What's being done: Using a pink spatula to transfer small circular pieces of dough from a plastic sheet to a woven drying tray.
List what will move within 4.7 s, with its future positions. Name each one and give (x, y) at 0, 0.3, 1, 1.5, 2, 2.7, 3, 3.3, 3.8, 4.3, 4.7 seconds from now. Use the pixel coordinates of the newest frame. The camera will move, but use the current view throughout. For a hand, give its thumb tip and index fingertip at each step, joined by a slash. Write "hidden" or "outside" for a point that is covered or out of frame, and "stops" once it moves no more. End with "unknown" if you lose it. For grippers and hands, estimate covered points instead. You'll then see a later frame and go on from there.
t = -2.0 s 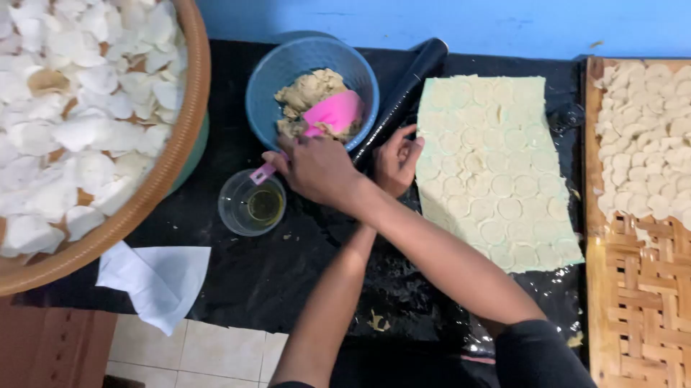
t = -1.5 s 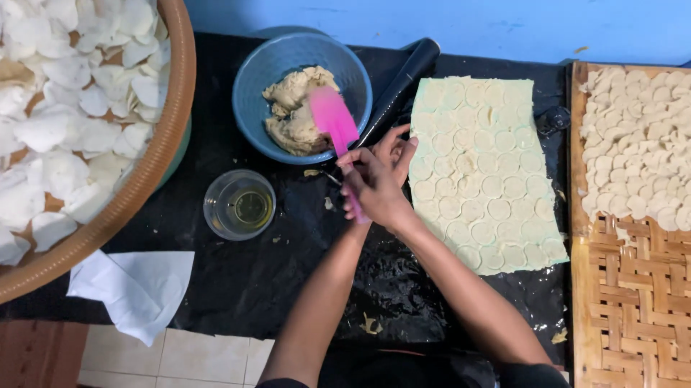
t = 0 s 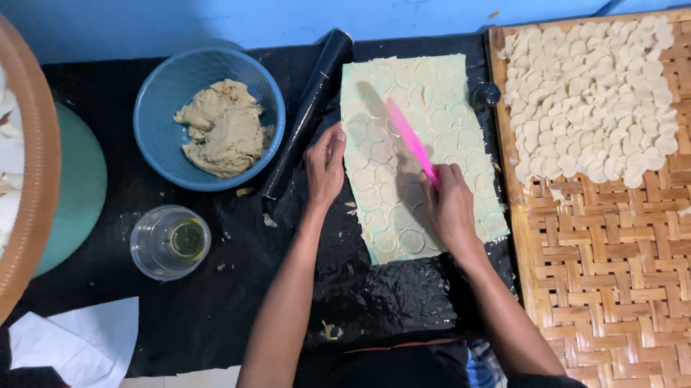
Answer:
pink spatula: (413, 143) (402, 141) (406, 142) (408, 144) (400, 149) (498, 203) (647, 231) outside outside outside (523, 194)
green plastic sheet with cut dough: (419, 156) (419, 156) (419, 156) (419, 156) (419, 156) (415, 164) (420, 167) (433, 178) (454, 212) (452, 221) (466, 230)
small dough circle: hidden hidden hidden (365, 135) (361, 133) (472, 170) (641, 188) outside (672, 66) (674, 81) hidden
left hand: (341, 134)/(345, 122) (342, 133)/(345, 123) (344, 133)/(346, 122) (345, 134)/(349, 123) (342, 134)/(349, 124) (349, 149)/(353, 137) (344, 161)/(354, 148) (353, 165)/(363, 151) (379, 176)/(392, 166) (383, 175)/(399, 169) (406, 179)/(425, 181)
right hand: (421, 178)/(427, 173) (424, 175)/(427, 165) (424, 170)/(425, 154) (423, 171)/(427, 158) (415, 169)/(415, 165) (509, 238)/(492, 248) (645, 265)/(643, 261) outside outside outside (524, 233)/(533, 221)

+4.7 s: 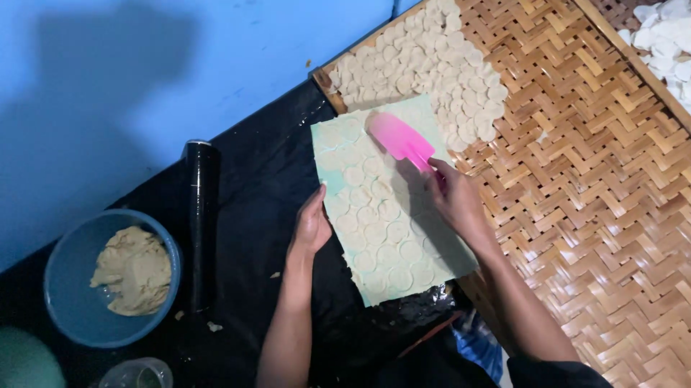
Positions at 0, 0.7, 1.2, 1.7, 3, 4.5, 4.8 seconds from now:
pink spatula: (410, 145) (380, 147) (376, 153) (383, 155) (500, 40) (395, 125) (391, 122)
small dough circle: (330, 140) (330, 140) (336, 140) (339, 147) (465, 21) (472, 18) (472, 18)
right hand: (429, 175)/(431, 161) (397, 171)/(397, 159) (395, 175)/(394, 165) (410, 177)/(400, 169) (501, 57)/(505, 59) (417, 153)/(416, 137) (417, 148)/(413, 132)

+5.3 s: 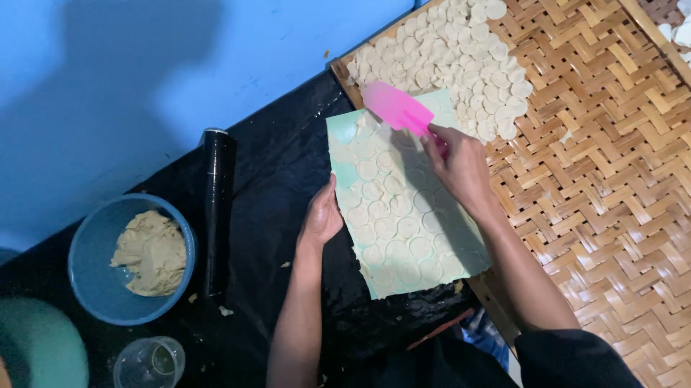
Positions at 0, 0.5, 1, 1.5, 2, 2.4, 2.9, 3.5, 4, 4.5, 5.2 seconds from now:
pink spatula: (408, 113) (401, 134) (412, 134) (414, 133) (411, 130) (403, 108) (351, 96) (391, 53) outside outside (452, 128)
small dough circle: (366, 123) (366, 123) (366, 123) (366, 123) (366, 123) (366, 123) (360, 126) (385, 97) (492, 29) (494, 6) hidden
left hand: (331, 176)/(353, 167) (334, 177)/(355, 170) (333, 178)/(354, 170) (334, 177)/(355, 170) (334, 178)/(354, 172) (332, 177)/(354, 171) (333, 177)/(353, 171) (328, 178)/(350, 171) (322, 176)/(341, 168) (320, 179)/(339, 171) (331, 171)/(352, 164)
right hand: (424, 138)/(428, 125) (419, 156)/(423, 145) (429, 165)/(430, 152) (430, 160)/(432, 148) (431, 151)/(434, 140) (404, 146)/(421, 139) (360, 129)/(373, 123) (397, 92)/(398, 94) (498, 31)/(504, 20) (497, 10)/outside (467, 151)/(475, 149)

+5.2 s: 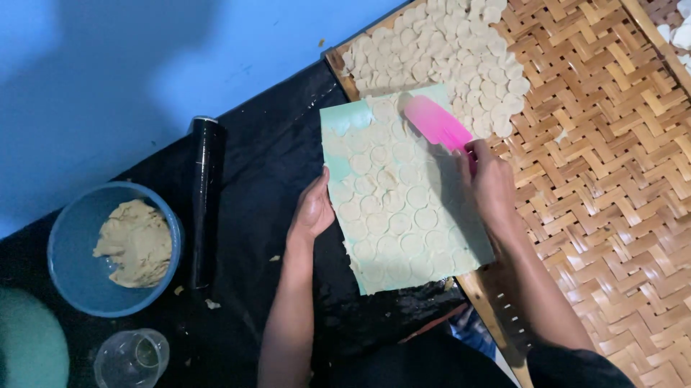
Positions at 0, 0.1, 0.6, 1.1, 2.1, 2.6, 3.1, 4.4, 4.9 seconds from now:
pink spatula: (445, 129) (441, 130) (432, 130) (425, 131) (405, 149) (387, 173) (396, 162) (521, 45) (403, 139)
small dough circle: (382, 110) (382, 110) (382, 110) (387, 117) (364, 136) (348, 170) (357, 153) (484, 32) hidden
left hand: (323, 169)/(344, 163) (326, 169)/(348, 164) (329, 172)/(349, 165) (329, 172)/(349, 165) (330, 174)/(348, 166) (351, 178)/(348, 161) (344, 172)/(349, 166) (337, 178)/(337, 176) (340, 171)/(340, 166)
right hand: (460, 153)/(467, 151) (456, 154)/(462, 152) (445, 149)/(451, 150) (434, 149)/(439, 150) (427, 165)/(417, 175) (407, 181)/(403, 193) (416, 173)/(407, 185) (528, 65)/(533, 63) (431, 164)/(426, 155)

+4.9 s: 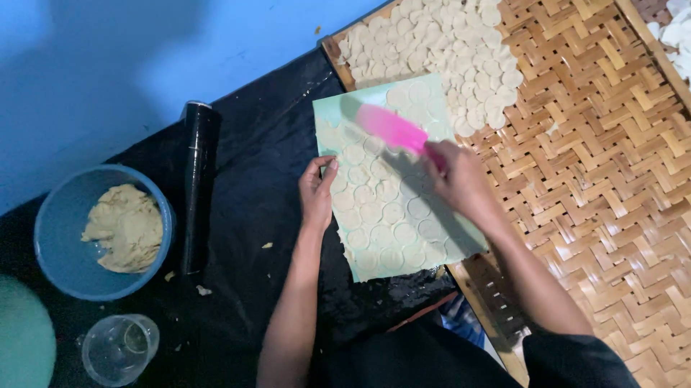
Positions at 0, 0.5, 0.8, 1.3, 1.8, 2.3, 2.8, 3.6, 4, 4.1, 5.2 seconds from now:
pink spatula: (402, 134) (372, 163) (372, 163) (386, 162) (441, 123) (442, 120) (438, 114) (456, 99) (525, 46) (524, 48) (474, 109)
small dough circle: (397, 97) (397, 97) (397, 97) (397, 97) (397, 97) (397, 97) (396, 102) (425, 71) (499, 18) (496, 21) (504, 31)
left hand: (336, 165)/(336, 161) (331, 166)/(335, 156) (331, 167)/(334, 160) (312, 164)/(312, 146) (308, 164)/(326, 148) stops
right hand: (430, 160)/(425, 150) (393, 189)/(391, 176) (392, 187)/(392, 177) (403, 183)/(406, 178) (451, 149)/(453, 148) (449, 145)/(453, 151) (451, 136)/(453, 132) (472, 126)/(458, 127) (527, 67)/(524, 78) (530, 69)/(526, 80) (486, 137)/(489, 130)

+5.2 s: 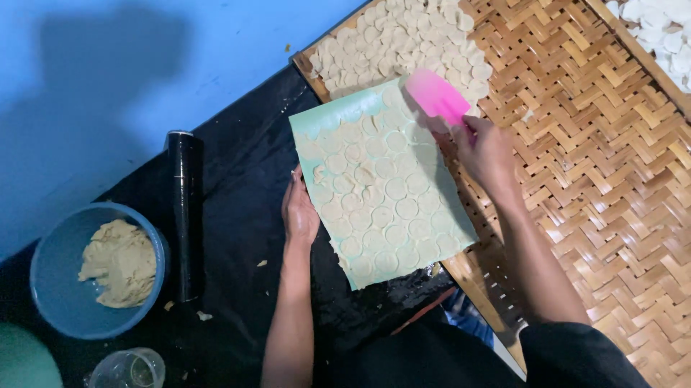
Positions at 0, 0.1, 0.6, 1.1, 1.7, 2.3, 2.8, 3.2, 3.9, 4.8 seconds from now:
pink spatula: (446, 102) (440, 108) (439, 112) (430, 112) (422, 111) (495, 55) (504, 46) (446, 133) (437, 128) (474, 98)
small dough circle: (393, 97) (393, 97) (393, 97) (391, 100) (385, 89) (465, 36) stops
small dough circle: hidden hidden hidden hidden hidden (389, 122) (389, 122) (389, 122) (389, 122) (447, 73)
right hand: (461, 128)/(463, 121) (452, 131)/(455, 127) (449, 134)/(451, 138) (441, 132)/(444, 135) (440, 134)/(430, 135) (498, 74)/(504, 77) (506, 76)/(515, 63) (457, 155)/(465, 149) (453, 149)/(450, 147) (485, 122)/(487, 116)

